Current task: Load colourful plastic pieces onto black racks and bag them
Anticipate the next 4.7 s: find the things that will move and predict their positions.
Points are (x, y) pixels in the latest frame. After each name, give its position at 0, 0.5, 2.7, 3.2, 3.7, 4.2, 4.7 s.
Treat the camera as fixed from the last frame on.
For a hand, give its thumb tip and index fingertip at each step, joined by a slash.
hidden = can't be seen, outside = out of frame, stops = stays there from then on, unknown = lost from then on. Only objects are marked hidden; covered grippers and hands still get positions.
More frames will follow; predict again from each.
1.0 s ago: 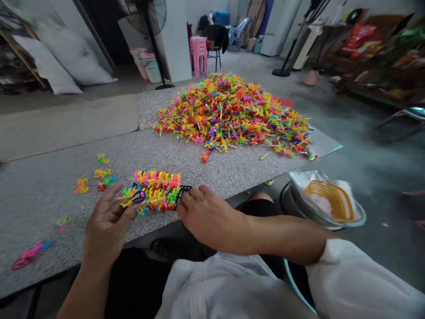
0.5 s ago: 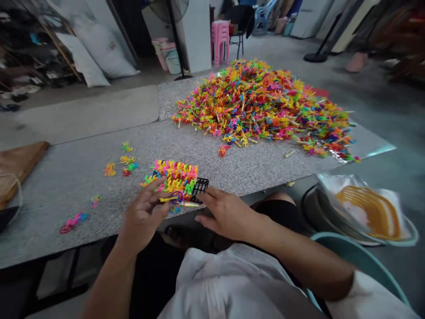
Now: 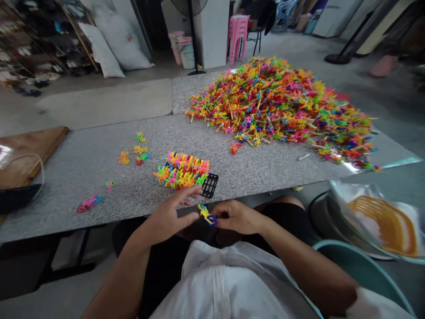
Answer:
yellow and dark blue plastic piece: (207, 215) (210, 183) hidden hidden hidden hidden hidden
red and orange plastic piece: (234, 149) (234, 149) (211, 154) (187, 148) (188, 147) (208, 141) (206, 172)
small white plastic stick: (303, 158) (303, 158) (303, 158) (295, 158) (286, 159) (240, 142) (220, 171)
left hand: (196, 213)/(200, 188) (164, 191)/(166, 186) (160, 177)/(158, 177) (151, 164)/(152, 163) (193, 149)/(187, 147) (212, 146)/(208, 145) (212, 174)/(209, 177)
right hand: (210, 223)/(210, 226) (212, 191)/(212, 190) (209, 158)/(210, 157) unknown

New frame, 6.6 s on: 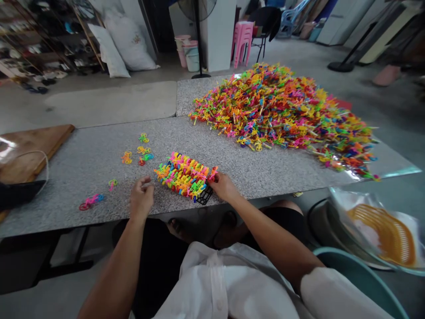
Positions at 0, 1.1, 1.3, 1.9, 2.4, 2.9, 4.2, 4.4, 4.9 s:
orange and purple plastic piece: hidden hidden hidden (245, 153) (254, 150) (219, 187) hidden hidden hidden
yellow and light blue plastic piece: hidden hidden (246, 140) (240, 160) (240, 160) (240, 160) (240, 160) (243, 160) (230, 167)
left hand: (153, 186)/(152, 177) (164, 181)/(165, 177) stops
right hand: (208, 181)/(211, 183) (230, 163)/(229, 163) (251, 147)/(251, 146) (252, 158)/(253, 156) (247, 158)/(249, 163) (209, 193)/(210, 196) (221, 185)/(218, 184) (249, 163)/(249, 162) (225, 174)/(227, 176)

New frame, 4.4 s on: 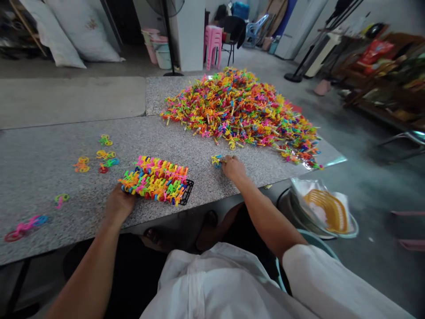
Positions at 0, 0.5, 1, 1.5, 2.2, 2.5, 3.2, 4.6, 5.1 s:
yellow and light blue plastic piece: (218, 160) (205, 168) (193, 175) hidden hidden hidden hidden hidden hidden
yellow and green plastic piece: (233, 142) (233, 142) (233, 142) (233, 142) (231, 148) (218, 160) (188, 195) hidden hidden
pink and dark blue plastic piece: hidden hidden hidden hidden hidden hidden hidden (221, 132) (209, 166)
right hand: (225, 163)/(224, 161) (202, 176)/(204, 177) (190, 184)/(190, 188) (190, 187)/(189, 187) (237, 151)/(235, 151) (220, 167)/(221, 168) (188, 202)/(188, 205) (216, 141)/(216, 145) (220, 158)/(215, 156)

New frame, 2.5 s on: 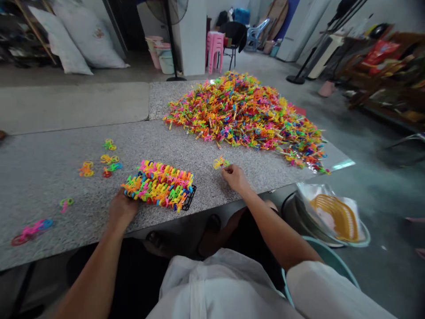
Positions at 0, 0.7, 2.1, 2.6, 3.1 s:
yellow and green plastic piece: (221, 164) (195, 198) hidden hidden hidden
pink and dark blue plastic piece: hidden hidden (225, 134) (212, 169) (212, 168)
right hand: (223, 171)/(224, 172) (191, 206)/(191, 209) (219, 144)/(219, 147) (224, 161)/(218, 159) (220, 174)/(218, 173)

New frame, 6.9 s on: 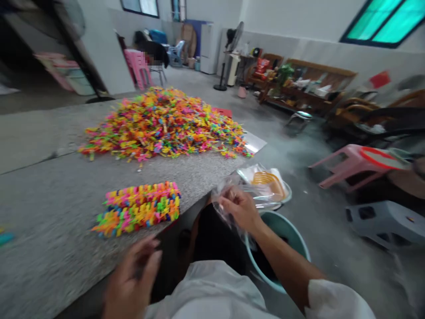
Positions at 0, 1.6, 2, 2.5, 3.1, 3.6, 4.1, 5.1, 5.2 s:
black rack loaded with colourful pieces: (138, 209) (138, 209) (144, 216) (143, 257) (133, 269) (143, 265) (145, 259) (150, 238) (150, 238)
clear plastic bag: (238, 200) (99, 178) (101, 201) (120, 206) (131, 203) (128, 214) (114, 227) (103, 216) (106, 214)
left hand: (162, 246)/(157, 235) (73, 207)/(86, 204) (98, 242)/(105, 235) (103, 246)/(114, 238) (103, 243)/(111, 237) (107, 259)/(116, 252) (106, 265)/(113, 270) (83, 242)/(81, 254) (87, 246)/(86, 257)

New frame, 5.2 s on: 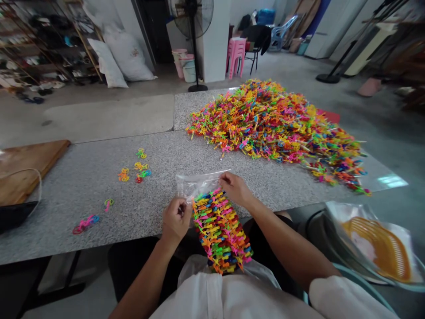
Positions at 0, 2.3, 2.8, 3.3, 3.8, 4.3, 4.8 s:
clear plastic bag: (201, 186) hidden hidden (221, 182) (223, 184) (225, 187) (236, 190)
small pale pink paper label: hidden hidden (369, 250) (302, 234) (219, 210) stops

